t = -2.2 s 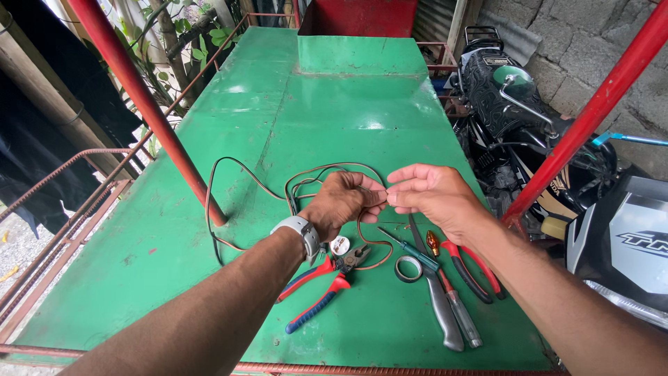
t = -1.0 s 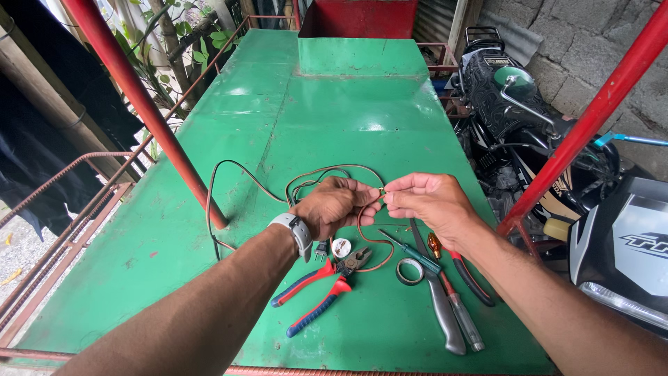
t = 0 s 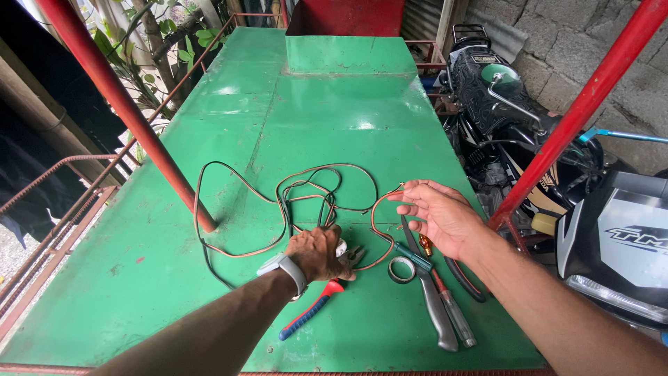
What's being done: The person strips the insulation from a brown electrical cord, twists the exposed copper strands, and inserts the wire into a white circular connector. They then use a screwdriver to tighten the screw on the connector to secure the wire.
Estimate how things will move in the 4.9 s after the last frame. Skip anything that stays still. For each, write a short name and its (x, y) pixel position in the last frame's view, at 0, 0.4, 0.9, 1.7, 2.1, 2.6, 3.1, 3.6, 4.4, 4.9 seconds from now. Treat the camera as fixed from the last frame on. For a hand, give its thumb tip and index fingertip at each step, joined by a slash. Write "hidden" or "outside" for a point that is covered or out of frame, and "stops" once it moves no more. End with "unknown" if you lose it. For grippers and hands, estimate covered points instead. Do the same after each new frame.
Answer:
white circular connector: (340, 247) (340, 247) (340, 247) (340, 247) (343, 245) (354, 214) (363, 195) (373, 189) stops
red and blue handled pliers: (334, 282) (333, 286) (324, 289) (306, 306) stops
left hand: (351, 281)/(334, 244) (345, 281)/(338, 247) (332, 291)/(332, 258) (335, 301)/(325, 280) (345, 245)/(333, 228) (349, 211)/(352, 211) (351, 188)/(362, 190) (366, 183)/(376, 175) (382, 185)/(379, 175) (379, 189)/(378, 174)
right hand: (408, 193)/(408, 191) (409, 193)/(409, 191) (412, 196)/(413, 194) (416, 193)/(413, 190) (410, 198)/(398, 191) (402, 200)/(395, 197) (394, 199)/(391, 192) (391, 197)/(386, 191) (389, 196)/(394, 189) (387, 202)/(392, 187)

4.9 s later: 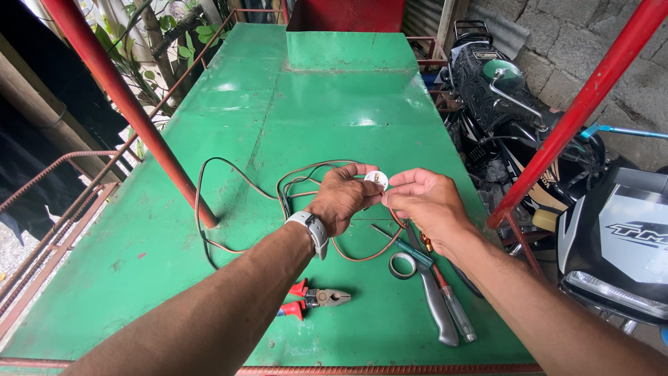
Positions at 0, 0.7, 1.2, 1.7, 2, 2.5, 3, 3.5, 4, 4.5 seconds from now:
white circular connector: (376, 182) (373, 179) (369, 201) (370, 202) (369, 201) (367, 189) (365, 181) (373, 182) (384, 185) (383, 188)
left hand: (379, 186)/(378, 171) (373, 179)/(371, 168) (382, 182)/(382, 183) (384, 180)/(374, 183) (384, 181)/(376, 184) (369, 179)/(376, 175) (367, 180)/(375, 171) (367, 173)/(372, 169) (388, 186)/(389, 176) (390, 191)/(391, 179)
right hand: (387, 200)/(392, 185) (389, 196)/(393, 184) (390, 195)/(388, 192) (396, 185)/(395, 188) (406, 183)/(406, 185) (399, 184)/(398, 180) (395, 186)/(393, 179) (394, 188)/(398, 181) (394, 193)/(405, 186) (393, 191)/(411, 189)

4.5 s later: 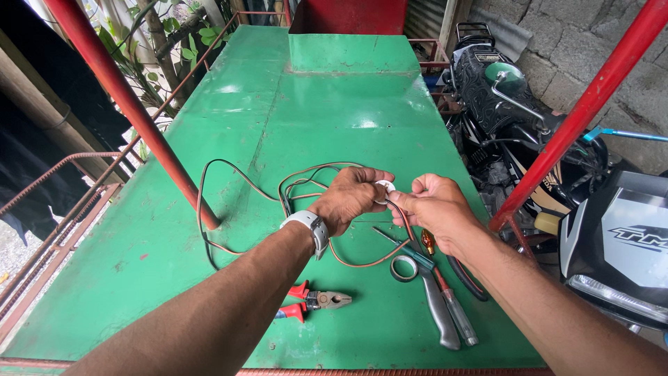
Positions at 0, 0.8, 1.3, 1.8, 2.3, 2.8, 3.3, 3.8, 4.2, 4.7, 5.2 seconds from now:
white circular connector: (384, 189) (376, 207) (371, 199) (376, 189) (382, 191) (383, 192) (382, 190) (379, 189) (377, 190) (370, 199) (367, 201)
left hand: (391, 193)/(392, 181) (393, 190)/(392, 192) (386, 181)/(381, 184) (376, 190)/(384, 180) (377, 196)/(387, 182) (386, 192)/(389, 183) (386, 190)/(387, 185) (385, 188)/(383, 184) (385, 192)/(380, 185) (378, 202)/(373, 196) (375, 206)/(370, 199)
right hand: (394, 193)/(412, 191) (397, 192)/(404, 190) (391, 196)/(392, 200) (390, 196)/(386, 201) (391, 199)/(388, 205) (391, 200)/(388, 206) (392, 200)/(391, 205) (392, 200)/(388, 205) (388, 203)/(387, 206) (400, 210)/(395, 218) (422, 248)/(423, 241)

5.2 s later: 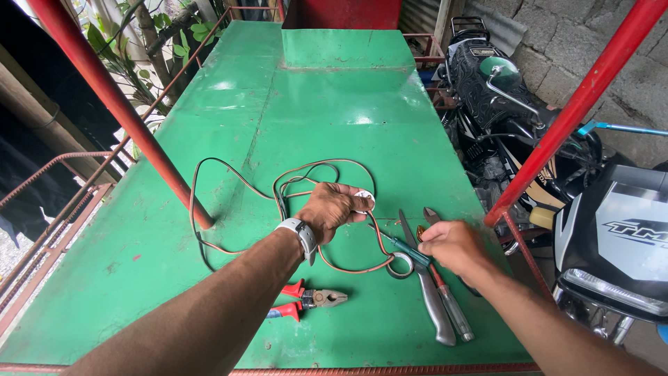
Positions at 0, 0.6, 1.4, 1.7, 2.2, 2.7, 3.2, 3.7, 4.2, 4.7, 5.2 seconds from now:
white circular connector: (364, 200) (362, 198) (353, 198) stops
teal-handled screwdriver: (404, 247) (408, 236) (401, 192) (399, 192) (394, 189) (393, 193) (393, 193) (392, 196) (393, 195) (395, 194) (386, 195)
left hand: (371, 204)/(367, 198) (370, 204)/(366, 197) (357, 205)/(356, 199) (359, 205)/(357, 199) (361, 205)/(358, 201) (358, 205)/(354, 200) (358, 205)/(355, 200) (358, 201)/(356, 199) stops
right hand: (420, 246)/(421, 239) (420, 242)/(425, 240) (408, 192)/(421, 189) (405, 190)/(419, 187) (400, 190)/(412, 179) (399, 191)/(414, 191) (397, 197)/(412, 188) (390, 201)/(410, 194) (397, 197)/(412, 196) (392, 204)/(410, 187) (390, 203)/(401, 185)

